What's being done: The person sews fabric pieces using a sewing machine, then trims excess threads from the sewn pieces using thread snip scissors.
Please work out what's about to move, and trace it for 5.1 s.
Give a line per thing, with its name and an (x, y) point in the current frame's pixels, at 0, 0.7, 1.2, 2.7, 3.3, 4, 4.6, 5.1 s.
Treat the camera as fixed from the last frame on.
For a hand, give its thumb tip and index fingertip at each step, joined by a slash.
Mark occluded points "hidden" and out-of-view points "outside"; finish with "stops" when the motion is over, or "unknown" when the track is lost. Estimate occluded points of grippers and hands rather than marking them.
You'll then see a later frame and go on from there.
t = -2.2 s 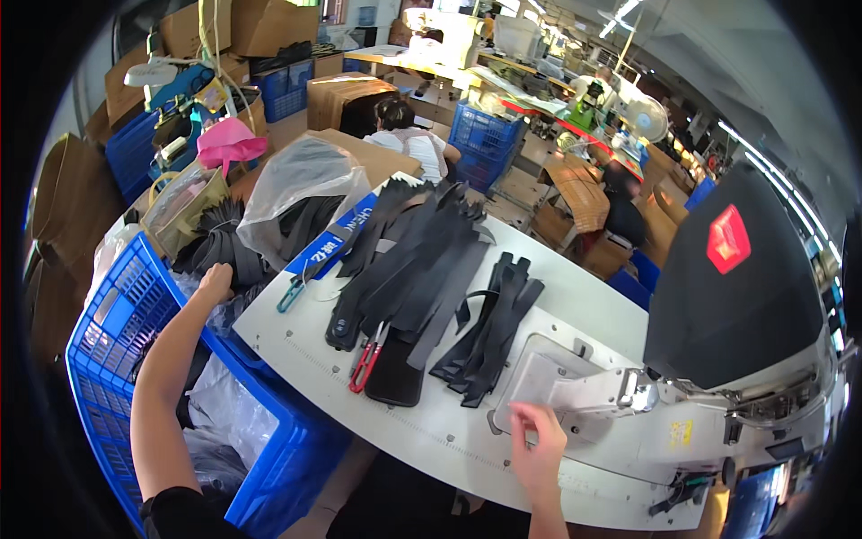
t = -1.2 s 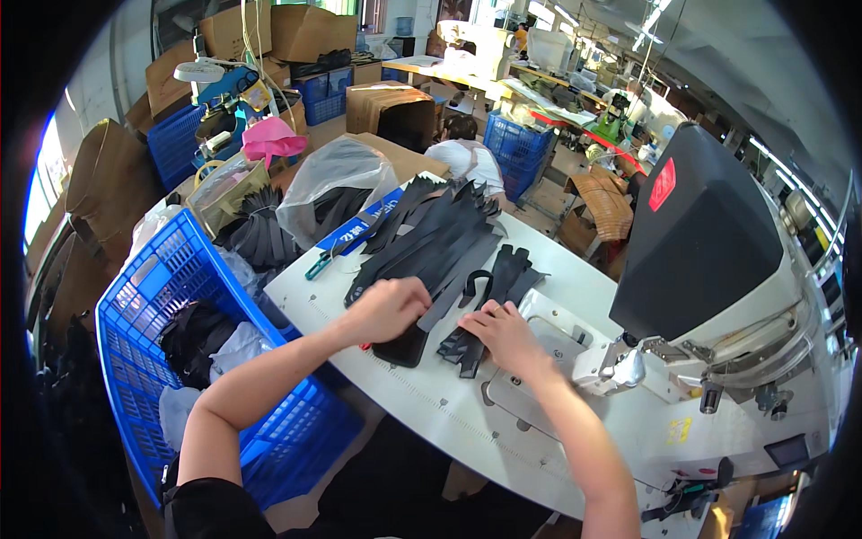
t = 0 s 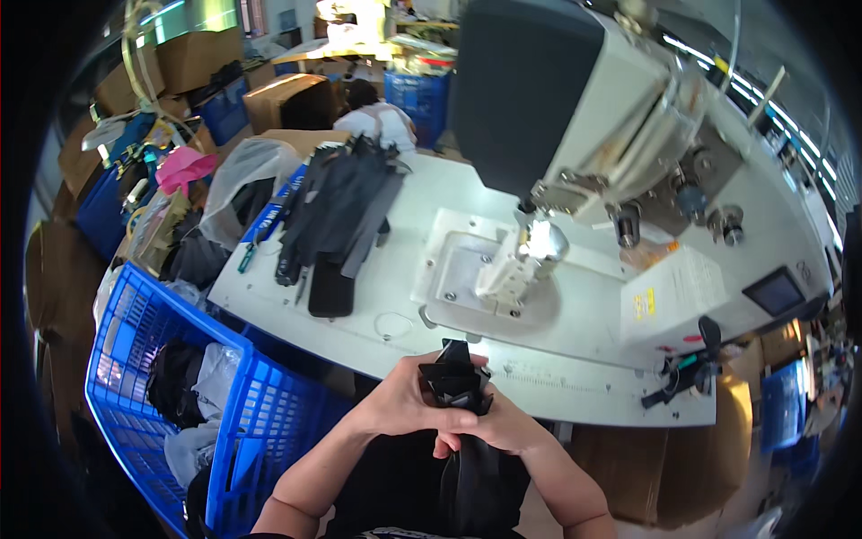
red-handled thread snips: hidden (469, 383) (493, 393) (488, 397) (477, 408) (485, 390) (472, 397) (469, 384)
bunch of gray straps with black tabs: (462, 411) (541, 418) (541, 414) (536, 413) (531, 416) (540, 407) (528, 410) (528, 406)
left hand: (471, 416)/(479, 366) (478, 401)/(495, 365) (492, 404)/(510, 377) (490, 402)/(510, 374) (483, 413)/(486, 395) (487, 392)/(500, 372) (492, 412)/(510, 398) (490, 390)/(492, 363)
right hand: (434, 423)/(422, 410) (530, 423)/(513, 421) (529, 423)/(508, 425) (510, 433)/(502, 427) (488, 449)/(499, 419) (522, 420)/(505, 421) (499, 430)/(492, 425) (496, 425)/(491, 417)

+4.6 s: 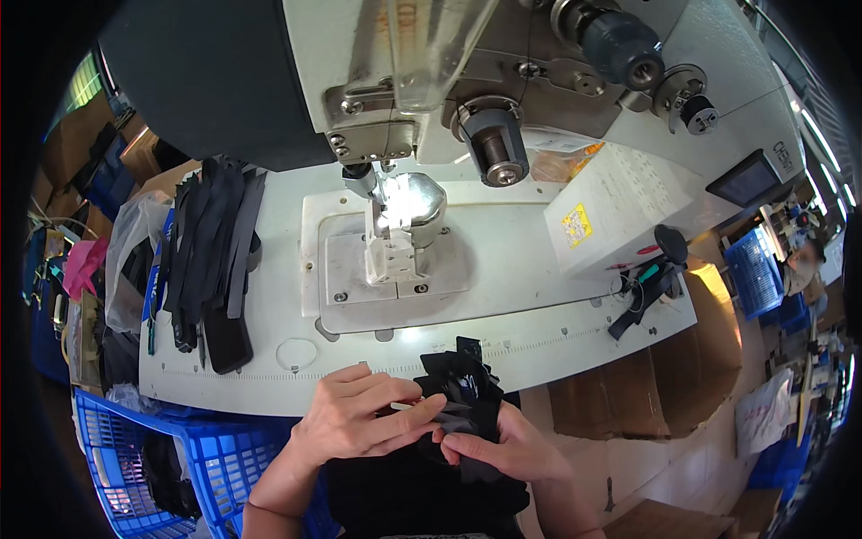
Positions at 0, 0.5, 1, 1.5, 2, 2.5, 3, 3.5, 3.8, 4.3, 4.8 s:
red-handled thread snips: (407, 404) (396, 393) (413, 400) (424, 402) (427, 405) (425, 405) (426, 404) (387, 389) (390, 377) (381, 386) (389, 394)
left hand: (430, 422)/(441, 404) (415, 401)/(402, 372) (432, 417)/(418, 380) (427, 417)/(429, 392) (422, 419)/(427, 395) (421, 421)/(425, 397) (425, 419)/(425, 391) (418, 402)/(395, 366) (417, 399)/(396, 365) (404, 391)/(386, 367) (410, 399)/(402, 382)
right hand: (445, 441)/(438, 434) (440, 437)/(433, 426) (438, 426)/(433, 411) (440, 432)/(432, 417) (436, 435)/(433, 419) (435, 435)/(430, 419) (431, 438)/(427, 422) (431, 441)/(421, 417) (434, 443)/(425, 414) (433, 445)/(426, 419) (430, 444)/(424, 410)

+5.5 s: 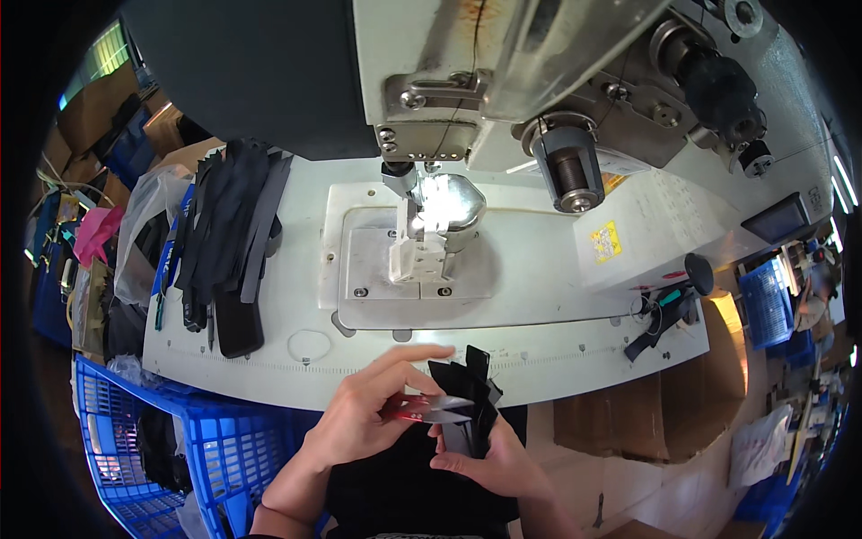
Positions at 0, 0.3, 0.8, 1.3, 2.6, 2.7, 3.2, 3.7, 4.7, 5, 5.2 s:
red-handled thread snips: (424, 408) (420, 436) (432, 427) (416, 431) (387, 377) (389, 384) (302, 311) (394, 365) (404, 372) (395, 373) (392, 364)
bunch of gray straps with black tabs: (466, 412) (475, 412) (477, 409) (477, 410) (479, 398) (477, 398) (490, 382) (494, 388) (489, 395) (483, 397) (468, 396)
gray strap with black tab: hidden hidden hidden hidden hidden hidden (409, 372) (359, 316) stops
left hand: (406, 408)/(429, 396) (415, 427)/(433, 404) (419, 424)/(449, 389) (407, 421)/(429, 401) (402, 391)/(386, 361) (408, 400)/(387, 363) (326, 299)/(316, 299) (399, 373)/(402, 349) (409, 382)/(410, 358) (411, 382)/(403, 353) (416, 368)/(403, 348)
right hand: (428, 464)/(438, 415) (479, 418)/(452, 403) (472, 415)/(451, 404) (475, 413)/(451, 407) (475, 396)/(451, 390) (474, 397)/(451, 387) (485, 375)/(466, 366) (492, 388)/(466, 390) (486, 399)/(465, 393) (479, 399)/(460, 391) (458, 396)/(442, 387)

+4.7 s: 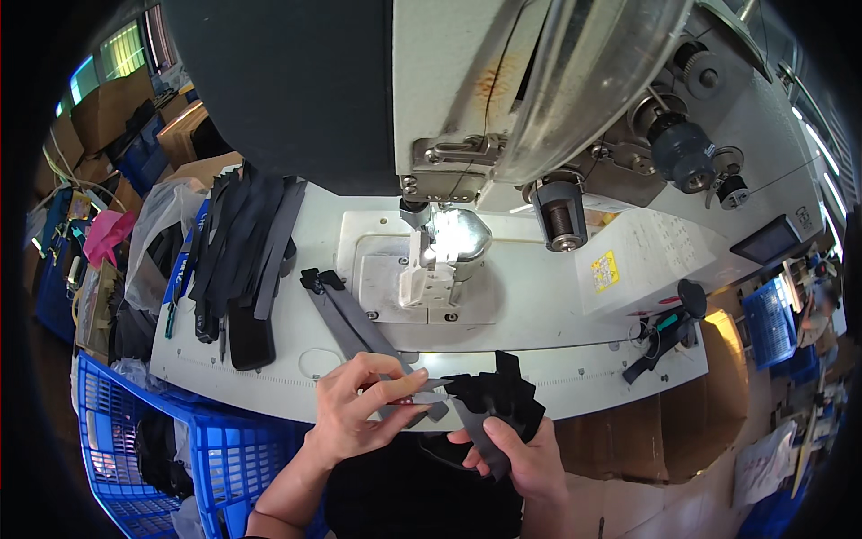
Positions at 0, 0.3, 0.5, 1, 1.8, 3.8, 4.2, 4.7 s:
red-handled thread snips: (412, 391) (404, 390) (401, 382) (328, 313) (421, 394) (351, 336) (417, 387) (425, 391)
bunch of gray straps with black tabs: (492, 414) (486, 415) (472, 414) (493, 404) (485, 415) (493, 400) (485, 408) (478, 416)
left hand: (416, 401)/(418, 377) (418, 400)/(412, 372) (423, 387)/(412, 368) (352, 327)/(336, 287) (422, 404)/(424, 384) (366, 348)/(353, 313) (420, 397)/(423, 378) (439, 414)/(447, 387)
right hand: (488, 417)/(469, 412) (482, 417)/(464, 410) (462, 414)/(447, 406) (497, 388)/(464, 397) (487, 407)/(454, 419) (484, 391)/(460, 400) (468, 404)/(448, 403) (492, 402)/(447, 427)

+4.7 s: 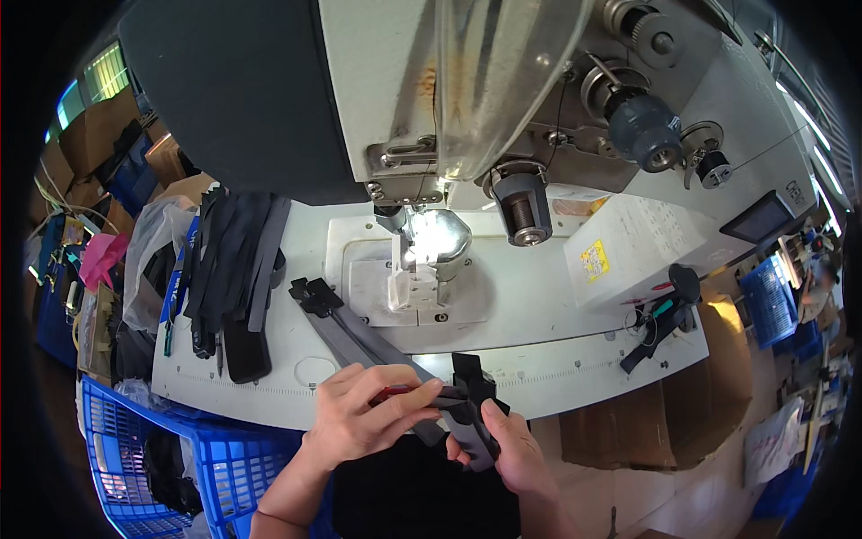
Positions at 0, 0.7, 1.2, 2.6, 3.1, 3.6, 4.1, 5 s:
red-handled thread snips: (418, 393) (409, 402) (414, 424) hidden (382, 481) (429, 471) (420, 417) (300, 293)
bunch of gray straps with black tabs: (473, 415) (469, 417) (472, 418) (546, 433) (516, 447) (519, 417) (507, 418) (467, 379)
gray strap with black tab: hidden hidden hidden (465, 463) (434, 471) (461, 441) (462, 430) (377, 359)
left hand: (433, 415)/(438, 387) (445, 414)/(426, 382) (416, 414)/(425, 409) (434, 451)/(438, 441) (436, 484)/(400, 466) (462, 467)/(433, 452) (432, 424)/(416, 397) (318, 288)/(304, 272)
right hand: (486, 400)/(444, 428) (466, 407)/(436, 414) (461, 409)/(440, 408) (539, 419)/(518, 410) (509, 450)/(483, 437) (475, 422)/(488, 392) (460, 429)/(473, 413) (465, 355)/(434, 353)

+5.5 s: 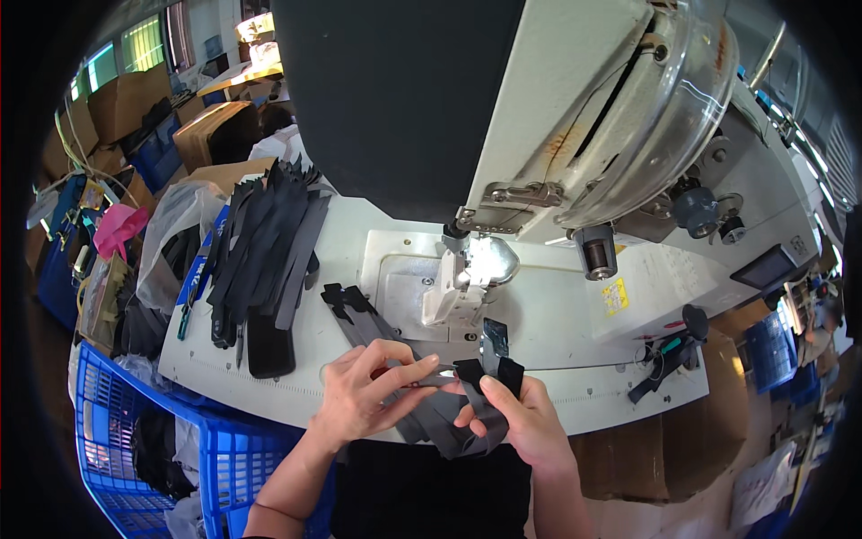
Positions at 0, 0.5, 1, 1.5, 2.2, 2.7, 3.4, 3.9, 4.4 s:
red-handled thread snips: (426, 375) (400, 365) (341, 305) (436, 381) (395, 382) (387, 339) (368, 343) (403, 355) (393, 354)
bunch of gray straps with black tabs: (488, 398) (471, 394) (475, 384) (468, 394) (466, 375) (495, 378) (477, 374) (479, 383) (478, 382)
gray strap with black tab: hidden hidden hidden hidden (457, 412) (432, 379) hidden hidden hidden
gray strap with black tab: hidden hidden hidden hidden hidden hidden (447, 390) (428, 384) (428, 384)
left hand: (426, 390)/(434, 360) (425, 375)/(418, 345) (367, 310)/(351, 289) (441, 396)/(447, 365) (420, 373)/(412, 364) (404, 348)/(392, 312) (399, 334)/(390, 323) (416, 369)/(418, 338) (412, 368)/(413, 339)
right hand: (484, 377)/(456, 385) (460, 382)/(442, 388) (476, 368)/(446, 357) (478, 383)/(443, 385) (466, 367)/(453, 364) (491, 367)/(479, 363) (464, 370)/(454, 361) (473, 370)/(456, 369) (473, 371)/(456, 371)

